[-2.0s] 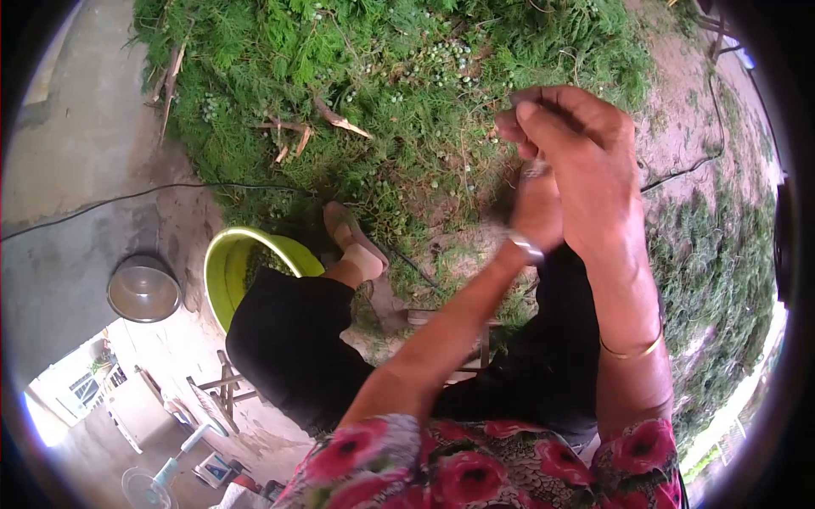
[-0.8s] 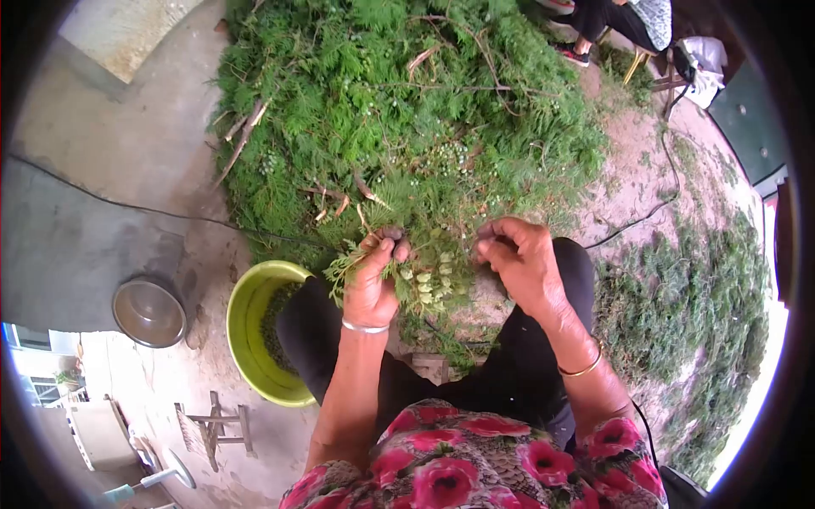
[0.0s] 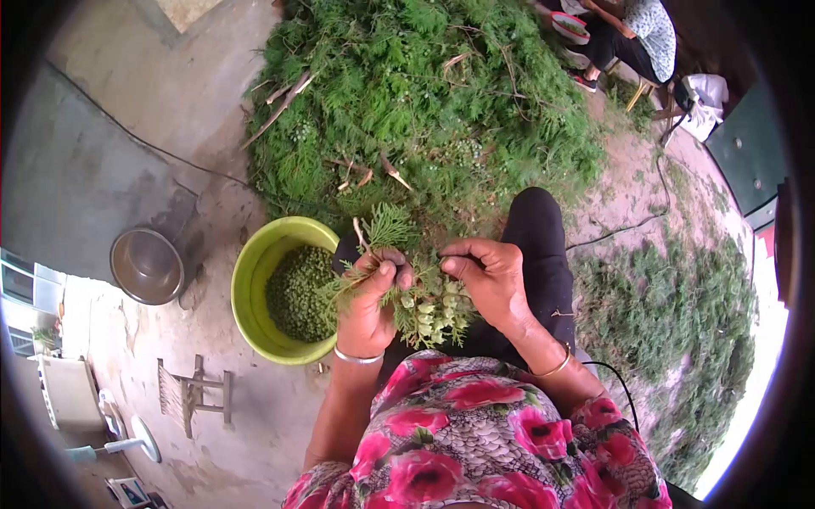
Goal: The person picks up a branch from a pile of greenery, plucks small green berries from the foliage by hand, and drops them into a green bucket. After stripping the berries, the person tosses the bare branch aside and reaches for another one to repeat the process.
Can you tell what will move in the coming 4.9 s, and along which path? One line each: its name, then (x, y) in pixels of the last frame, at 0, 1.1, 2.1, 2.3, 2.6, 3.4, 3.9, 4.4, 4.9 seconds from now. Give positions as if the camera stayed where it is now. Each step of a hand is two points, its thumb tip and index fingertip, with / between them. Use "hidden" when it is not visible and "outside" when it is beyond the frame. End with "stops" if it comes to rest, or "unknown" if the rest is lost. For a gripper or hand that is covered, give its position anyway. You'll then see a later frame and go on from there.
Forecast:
cypress sprig with dense berry cluster: (405, 282) (406, 280) (408, 276) (414, 272) (418, 274) (427, 274) (422, 274) (400, 267) (420, 277)
handful of small green berries: hidden (487, 279) (484, 278) (483, 278) (480, 282) (471, 290) (471, 279) (486, 312) hidden
left hand: (388, 267)/(397, 260) (377, 262)/(382, 254) (387, 273)/(388, 268) (399, 276)/(398, 268) (410, 306)/(417, 271) (411, 278)/(418, 274) (406, 276)/(409, 270) (375, 270)/(379, 264) (391, 276)/(394, 269)
right hand: (452, 258)/(449, 254) (484, 259)/(479, 270) (506, 250)/(507, 248) (458, 283)/(463, 280) (450, 281)/(457, 282) (471, 272)/(465, 269) (453, 290)/(455, 278) (468, 295)/(463, 299) (462, 272)/(465, 283)

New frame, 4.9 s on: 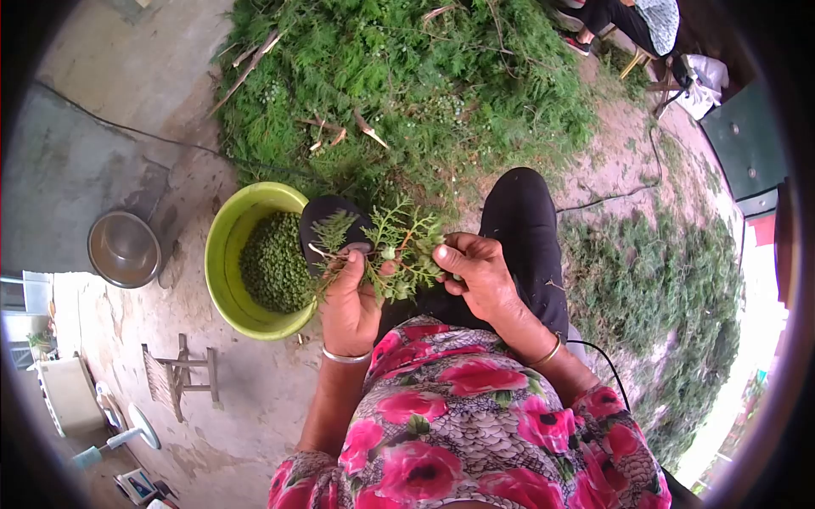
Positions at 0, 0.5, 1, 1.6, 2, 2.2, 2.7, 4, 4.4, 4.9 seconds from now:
cypress sprig with dense berry cluster: (387, 252) (389, 254) (387, 256) (372, 248) (376, 261) (360, 251) (384, 263) (365, 272) (349, 279) (340, 265)
handful of small green berries: hidden hidden hidden (460, 259) (450, 267) (470, 268) (449, 255) (471, 218) (200, 251) hidden
left hand: (354, 253)/(358, 243) (355, 253)/(362, 247) (354, 254)/(360, 243) (340, 249)/(348, 239) (351, 259)/(355, 247) (334, 254)/(341, 241) (363, 259)/(367, 255) (343, 270)/(341, 261) (325, 276)/(323, 271) (346, 277)/(341, 266)
right hand: (437, 246)/(440, 258) (441, 256)/(447, 269) (440, 253)/(445, 249) (444, 270)/(442, 257) (428, 272)/(429, 264) (454, 253)/(453, 253) (420, 255)/(429, 252) (473, 203)/(457, 188) (330, 223)/(332, 201) (365, 280)/(367, 265)

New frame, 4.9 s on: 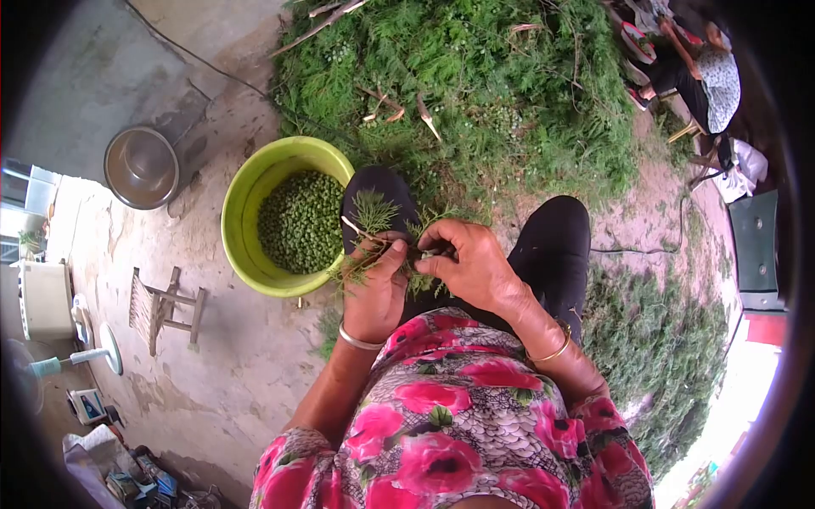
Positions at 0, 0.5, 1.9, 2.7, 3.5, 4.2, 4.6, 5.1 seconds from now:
cypress sprig with dense berry cluster: (400, 239) (426, 237) (451, 243) (400, 270) hidden hidden hidden hidden
left hand: (402, 253)/(401, 241) (381, 233)/(400, 227) (412, 234)/(424, 231) (381, 267)/(380, 259) (451, 203)/(456, 205) (413, 212)/(411, 210) (434, 206)/(435, 206) (434, 189)/(432, 188)
right hand: (425, 261)/(431, 247) (501, 231)/(496, 222) (453, 271)/(452, 259) (394, 218)/(408, 180) (687, 259)/(683, 246) (557, 111)/(549, 118) stops

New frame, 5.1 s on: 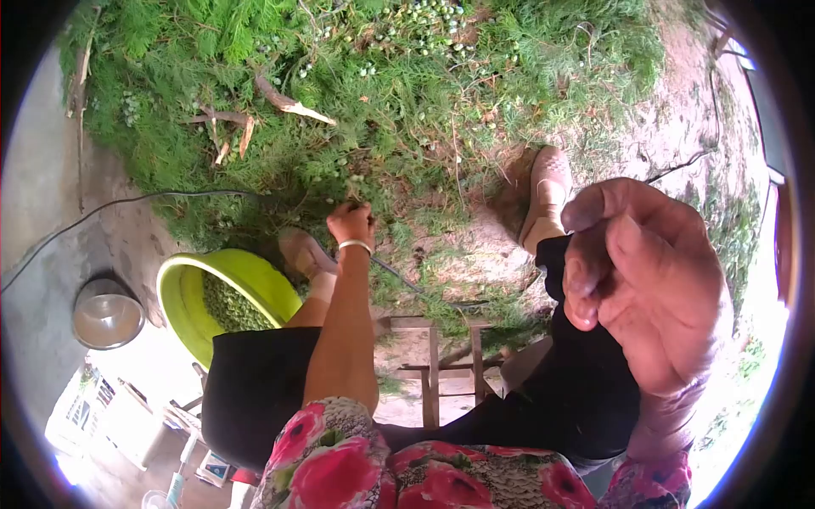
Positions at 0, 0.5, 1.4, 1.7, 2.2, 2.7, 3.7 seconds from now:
cypress sprig with orange stem and scattered berries: (349, 182) (434, 212) (501, 122) (490, 154) (495, 142) (566, 139) (479, 148)
a few small green berries: hidden hidden hidden hidden (141, 318) (291, 306) hidden
left hand: (363, 206)/(360, 205) (383, 287)/(388, 262) (30, 308)/(26, 242) (454, 247)/(404, 196) (39, 249)/(112, 212) (315, 379)/(373, 88) (23, 235)/(125, 247)
right hand: (625, 191)/(575, 212) (546, 254)/(554, 238) (639, 187)/(678, 281) (597, 225)/(636, 301) (627, 196)/(669, 276) (623, 206)/(638, 206) (646, 207)/(643, 270)

